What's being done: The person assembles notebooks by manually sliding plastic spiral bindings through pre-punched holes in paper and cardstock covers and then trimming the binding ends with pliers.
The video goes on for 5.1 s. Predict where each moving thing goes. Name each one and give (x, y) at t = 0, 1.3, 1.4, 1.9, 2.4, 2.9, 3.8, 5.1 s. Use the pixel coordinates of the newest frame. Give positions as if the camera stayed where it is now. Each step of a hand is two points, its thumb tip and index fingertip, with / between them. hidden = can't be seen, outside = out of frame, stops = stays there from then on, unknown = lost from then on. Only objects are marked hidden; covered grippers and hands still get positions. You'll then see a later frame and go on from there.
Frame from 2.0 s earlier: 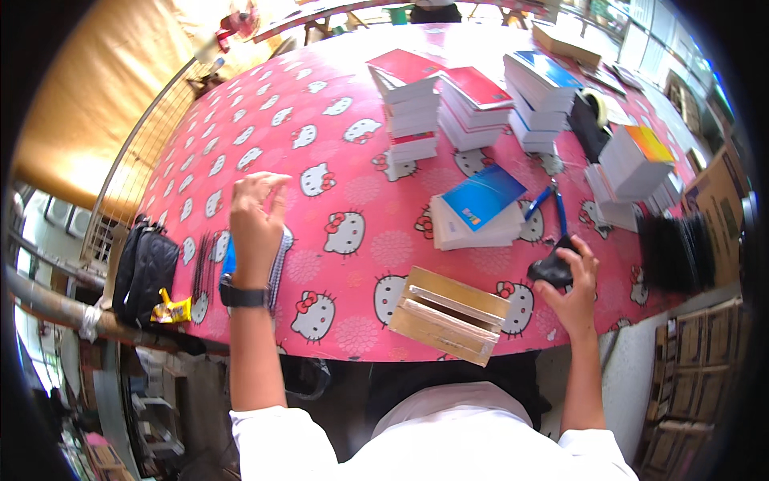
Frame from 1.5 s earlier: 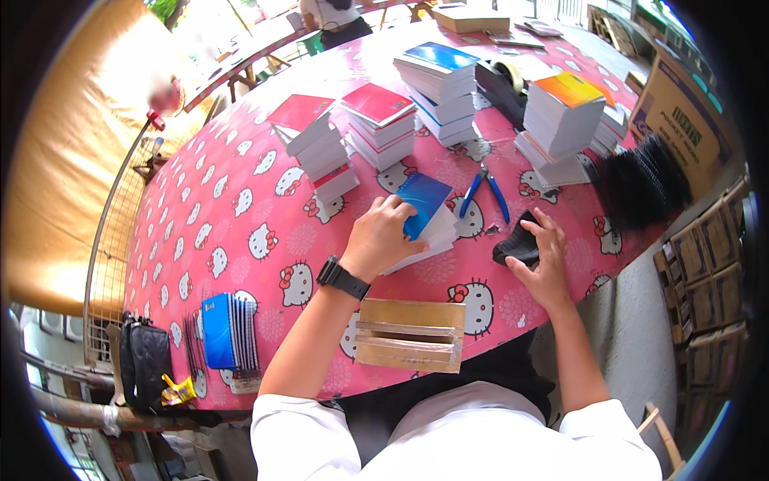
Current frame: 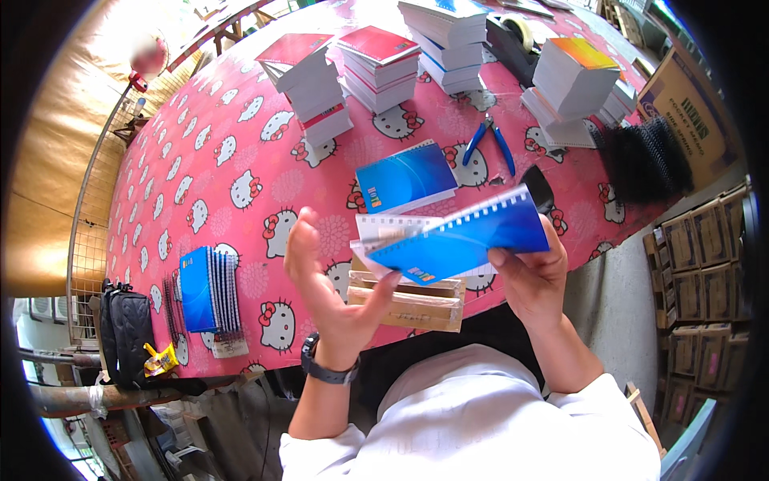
blue-covered notebook: (454, 240) (407, 276) (407, 276) (407, 276) (407, 274) (399, 278) stops
black rubber pad: (537, 189) (537, 189) (537, 189) (537, 189) (537, 189) (537, 189) (524, 200) (439, 264)
black plastic spiral coil: hidden hidden hidden (599, 144) (570, 184) (499, 264) (496, 283) (435, 281)
left hand: (388, 264)/(361, 242) (361, 272)/(355, 248) (356, 278)/(348, 253) (429, 294)/(411, 263) (439, 284)/(446, 266) (466, 272)/(456, 241) (468, 291)/(457, 276) (368, 282)/(347, 257)
right hand: (489, 257)/(501, 224) (467, 240)/(457, 228) (536, 171)/(530, 166) (606, 161)/(612, 156) (514, 255)/(496, 230) (491, 274)/(483, 257) (509, 229)/(525, 181) (452, 277)/(424, 249)

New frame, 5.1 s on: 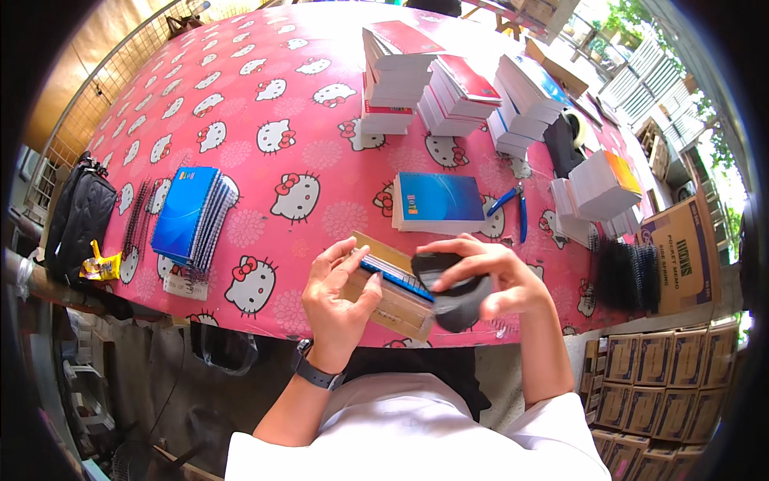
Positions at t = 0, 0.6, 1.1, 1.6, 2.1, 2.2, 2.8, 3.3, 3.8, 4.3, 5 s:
blue-covered notebook: (406, 283) (412, 285) (441, 301) (443, 299) (442, 302) (330, 222) (185, 205) stops
black rubber pad: (454, 289) (417, 267) (522, 268) (530, 262) stops
black plastic spiral coil: (442, 302) (413, 283) (459, 311) (456, 307) (449, 289) (338, 197) (202, 209) stops
left hand: (374, 279)/(365, 248) (372, 277)/(366, 248) (438, 306)/(444, 291) (450, 310)/(456, 299) (438, 286)/(435, 270) (276, 214)/(267, 198) (253, 196)/(245, 181) (425, 224)/(431, 199) (426, 218)/(430, 199) (427, 219)/(434, 192) (434, 209)/(438, 191)
right hand: (469, 303)/(443, 270) (419, 290)/(404, 253) (500, 294)/(517, 268) (452, 318)/(471, 299) (463, 304)/(477, 275) (510, 279)/(535, 235) (485, 278)/(494, 260) (496, 289)/(501, 278) (486, 270)/(488, 257) (468, 241)/(469, 214) (471, 238)/(474, 205)

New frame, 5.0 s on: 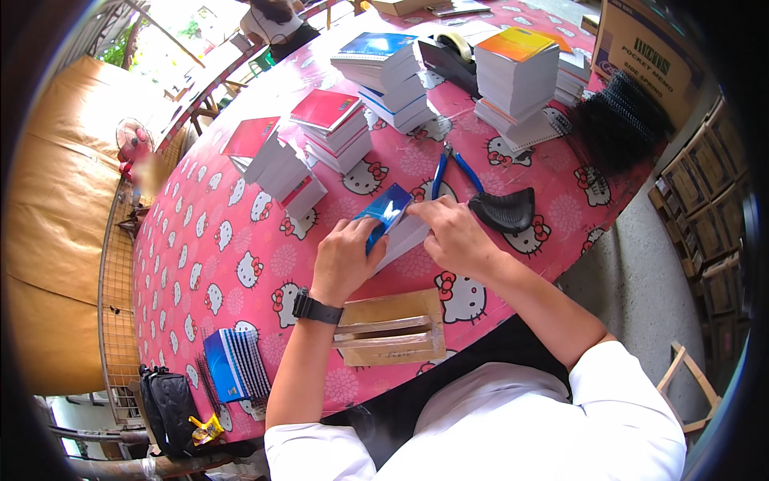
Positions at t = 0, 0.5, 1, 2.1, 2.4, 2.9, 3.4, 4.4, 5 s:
blue-covered notebook: (387, 213) (383, 213) (381, 214) (401, 311) (406, 337) (379, 328) stops
black plastic spiral coil: hidden hidden hidden hidden hidden hidden (560, 125) (466, 290) (477, 311)
left hand: (384, 238)/(376, 221) (374, 233)/(376, 211) (390, 248)/(390, 230) (370, 325)/(351, 307) (367, 343)/(349, 321) (342, 329)/(340, 311) (382, 336)/(369, 312) (426, 321)/(421, 312) (444, 320)/(437, 308)
right hand: (432, 235)/(413, 207) (433, 235)/(422, 201) (426, 233)/(408, 203) (447, 306)/(432, 284) (450, 342)/(428, 320) (416, 300)/(409, 286) (565, 138)/(569, 135) (467, 304)/(454, 296) (474, 263)/(467, 228)

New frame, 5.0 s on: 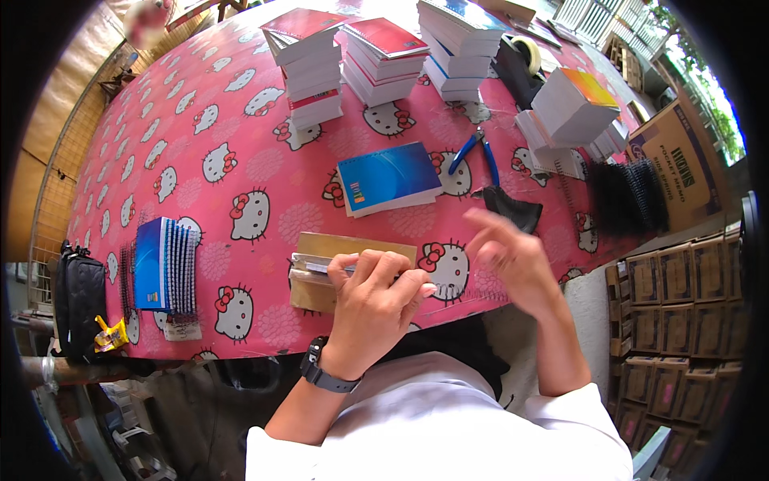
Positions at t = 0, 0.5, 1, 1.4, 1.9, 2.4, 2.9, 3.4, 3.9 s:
blue-covered notebook: (361, 277) (368, 282) (369, 282) (367, 281) (365, 273) (376, 278) (406, 283) (393, 286) (295, 228)
black rubber pad: (512, 209) (506, 211) (441, 268) (440, 271) (413, 282) (371, 236) (489, 218) stops
black plastic spiral coil: (469, 293) (476, 286) (462, 307) (445, 299) (381, 279) (378, 275) (422, 278) (427, 281) (293, 202)
left hand: (430, 290)/(429, 275) (438, 306)/(429, 288) (386, 297)/(377, 266) (357, 286)/(313, 240) (345, 282)/(321, 252) (341, 280)/(321, 250) (399, 285)/(396, 265) (411, 291)/(406, 277) (235, 249)/(233, 236)
right hand: (482, 246)/(481, 211) (489, 223)/(519, 197) (465, 296)/(443, 261) (456, 301)/(431, 262) (424, 291)/(404, 256) (391, 266)/(381, 230) (427, 291)/(433, 249) (405, 293)/(424, 270) (489, 250)/(508, 168)

